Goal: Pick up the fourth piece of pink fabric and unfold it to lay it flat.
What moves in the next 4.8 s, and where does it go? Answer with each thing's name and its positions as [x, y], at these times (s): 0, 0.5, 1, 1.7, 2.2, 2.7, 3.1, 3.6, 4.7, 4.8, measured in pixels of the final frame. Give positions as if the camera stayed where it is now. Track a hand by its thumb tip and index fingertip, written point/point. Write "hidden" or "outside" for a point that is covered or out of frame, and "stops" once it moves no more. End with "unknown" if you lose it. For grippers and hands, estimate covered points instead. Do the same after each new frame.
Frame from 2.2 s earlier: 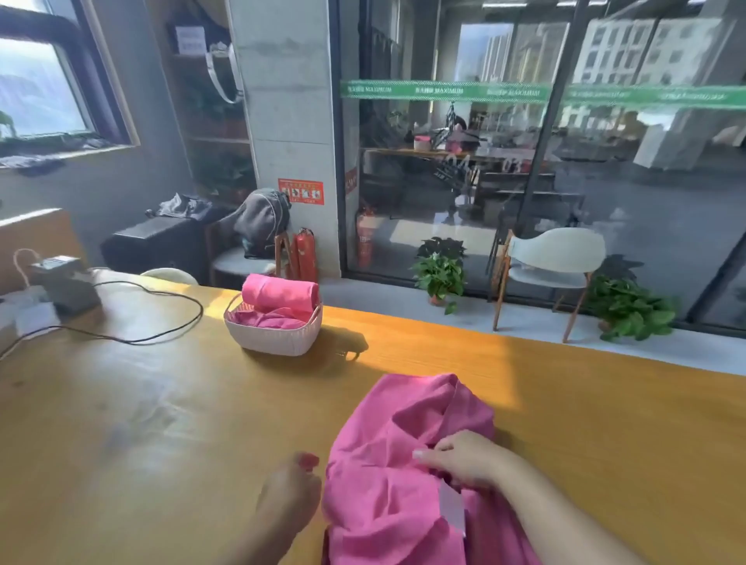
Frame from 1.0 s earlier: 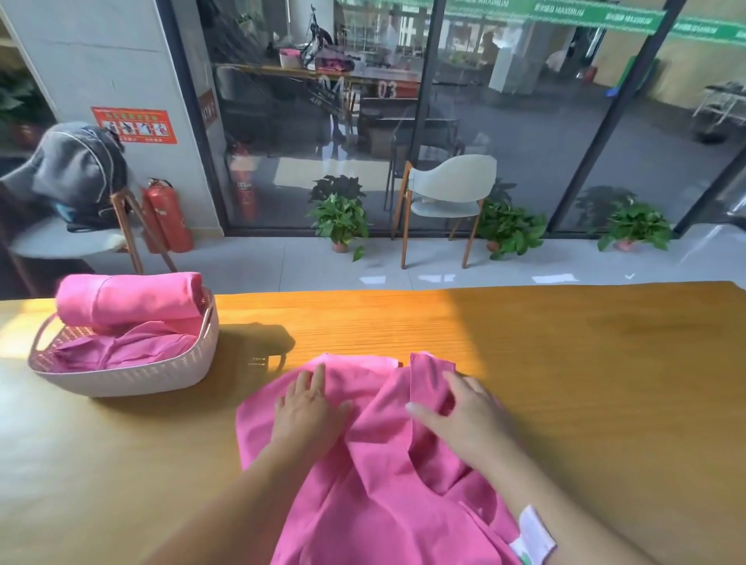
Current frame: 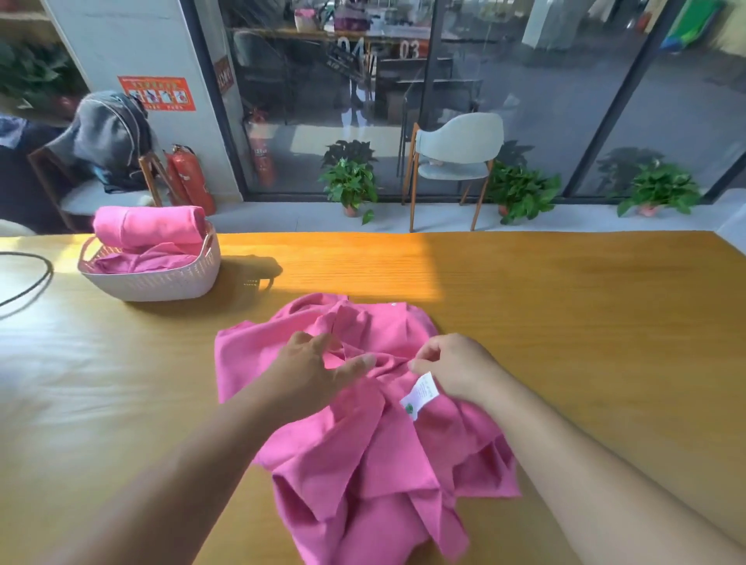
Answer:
large pink fabric with white tag: [367, 425] [376, 442] [370, 398] [387, 423] [368, 393] [393, 398] [351, 377] [359, 393] [374, 167] [398, 134]
left hand: [375, 357]/[348, 337] [328, 395]/[338, 395] [164, 300]/[164, 298] [365, 395]/[370, 388] [274, 314]/[286, 328] [382, 257]/[376, 267] [273, 170]/[277, 190] [373, 321]/[344, 221] outside outside
right hand: [410, 362]/[415, 368] [436, 434]/[423, 401] [486, 317]/[502, 340] [464, 408]/[469, 401] [466, 301]/[438, 287] [411, 215]/[397, 222] [415, 360]/[417, 343] [435, 233]/[424, 247] outside outside

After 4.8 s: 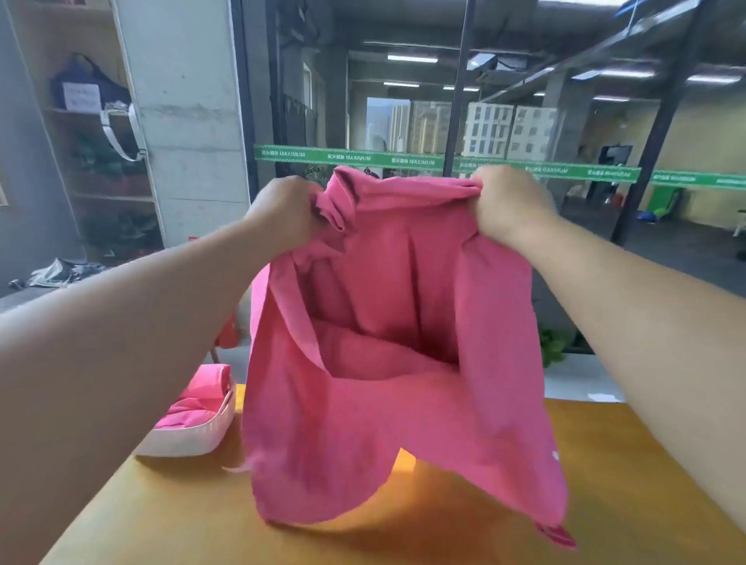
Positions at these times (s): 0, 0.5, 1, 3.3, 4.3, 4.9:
large pink fabric with white tag: [396, 344] [408, 325] [398, 341] outside outside outside
left hand: [331, 215]/[314, 221] [324, 203]/[323, 211] [327, 213]/[322, 222] outside [288, 532]/[282, 512] [305, 471]/[301, 471]
right hand: [490, 196]/[477, 204] [523, 243]/[525, 250] [504, 262]/[522, 272] outside [412, 519]/[403, 528] [371, 484]/[367, 479]

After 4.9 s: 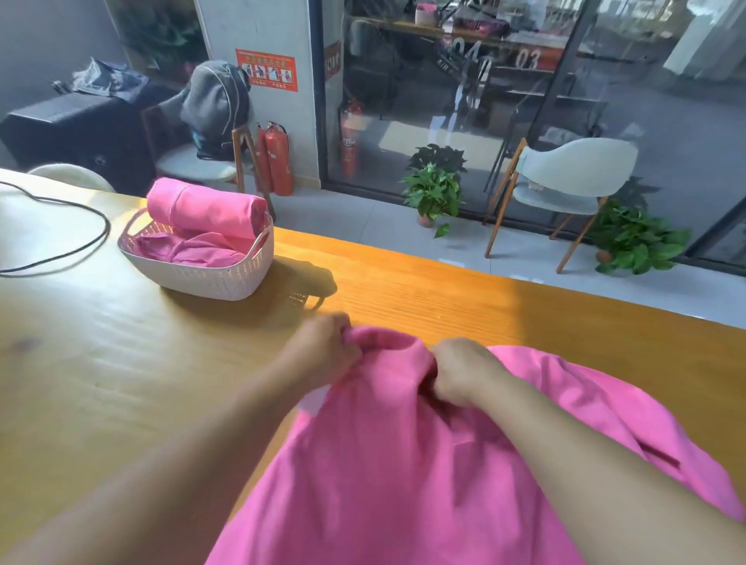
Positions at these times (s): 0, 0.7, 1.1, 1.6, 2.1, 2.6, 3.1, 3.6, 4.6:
large pink fabric with white tag: [449, 483] [424, 428] [403, 416] [400, 390] [402, 386] [403, 378] [403, 386] [413, 401] [417, 399]
left hand: [349, 347]/[343, 348] [347, 346]/[323, 292] [351, 348]/[292, 300] [307, 304]/[310, 291] [339, 280]/[333, 289] [343, 292]/[347, 297] [352, 320]/[368, 322] [339, 282]/[344, 285] [328, 281]/[319, 282]
right hand: [431, 376]/[425, 367] [395, 333]/[388, 319] [376, 299]/[368, 292] [389, 268]/[380, 263] [371, 256]/[378, 278] [377, 242]/[361, 232] [347, 272]/[355, 273] [375, 297]/[372, 299] [371, 290]/[370, 295]

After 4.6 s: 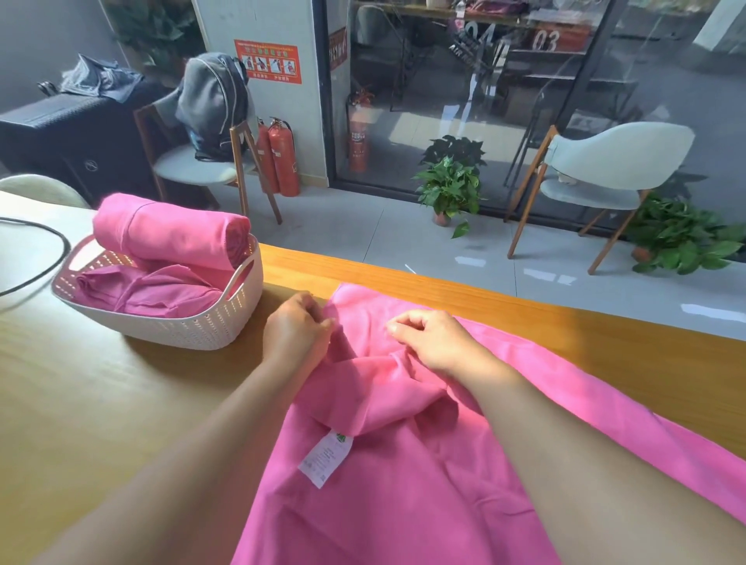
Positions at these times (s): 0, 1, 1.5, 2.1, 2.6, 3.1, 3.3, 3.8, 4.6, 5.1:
large pink fabric with white tag: [455, 489] [426, 460] [417, 449] [414, 451] [416, 451] [403, 452] [403, 455] [415, 462] [383, 468] [384, 469]
left hand: [332, 319]/[321, 321] [345, 311]/[349, 298] [334, 292]/[340, 288] [345, 300]/[346, 291] [343, 295]/[346, 288] [330, 294]/[336, 284] [327, 293]/[336, 290] [330, 352]/[317, 353] [280, 415]/[252, 448] [279, 414]/[236, 440]
right hand: [389, 332]/[387, 338] [369, 286]/[368, 278] [340, 289]/[339, 283] [345, 295]/[346, 288] [347, 301]/[349, 293] [332, 299]/[333, 288] [336, 294]/[332, 288] [347, 270]/[344, 269] [348, 279]/[343, 280] [343, 274]/[351, 261]

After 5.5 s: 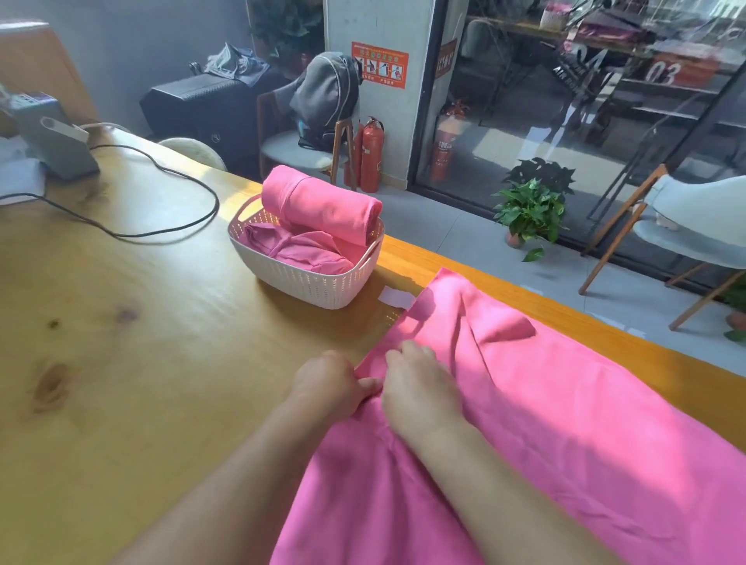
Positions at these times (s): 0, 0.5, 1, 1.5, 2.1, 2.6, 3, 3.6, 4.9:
large pink fabric with white tag: [536, 472] [532, 514] outside [537, 556] outside outside outside outside outside
left hand: [378, 378]/[348, 397] [285, 455]/[273, 488] [259, 517]/[221, 558] outside outside outside outside outside outside
right hand: [394, 372]/[391, 363] [390, 381]/[389, 363] [318, 462]/[327, 430] [317, 462]/[329, 422] [313, 460]/[326, 430] [298, 480]/[323, 424] [359, 543]/[370, 478] outside outside

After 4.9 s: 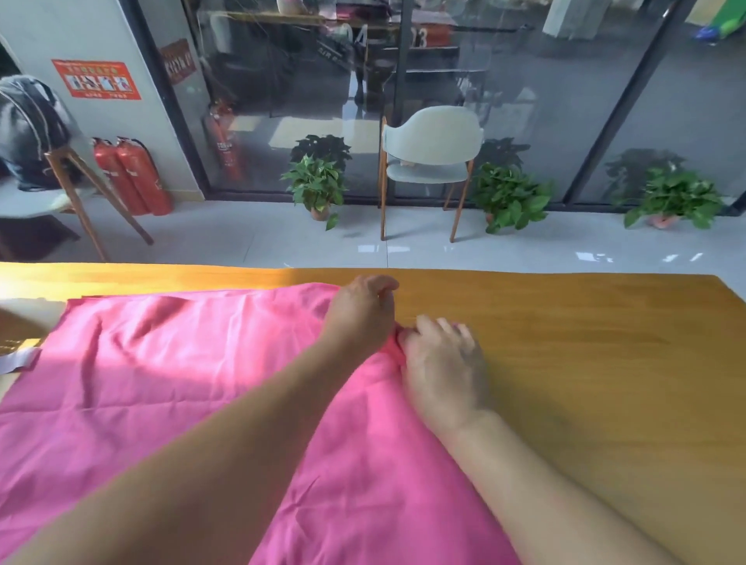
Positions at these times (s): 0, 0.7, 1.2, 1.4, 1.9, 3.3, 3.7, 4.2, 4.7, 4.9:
large pink fabric with white tag: [326, 466] [332, 459] [343, 435] [339, 435] [332, 436] [368, 420] [367, 421] [368, 424] [429, 435] [475, 453]
left hand: [384, 289]/[395, 284] [423, 329]/[426, 330] [419, 278]/[442, 283] [405, 281]/[422, 274] [371, 261]/[398, 249] [405, 324]/[408, 298] [403, 324]/[407, 299] [401, 326]/[403, 301] [521, 332]/[521, 339] [579, 319]/[556, 327]
right hand: [412, 355]/[403, 351] [465, 332]/[476, 334] [458, 316]/[441, 273] [445, 330]/[421, 304] [457, 304]/[447, 287] [467, 313]/[482, 286] [444, 314]/[451, 287] [494, 323]/[505, 302] [575, 362]/[572, 375] [580, 342]/[576, 347]

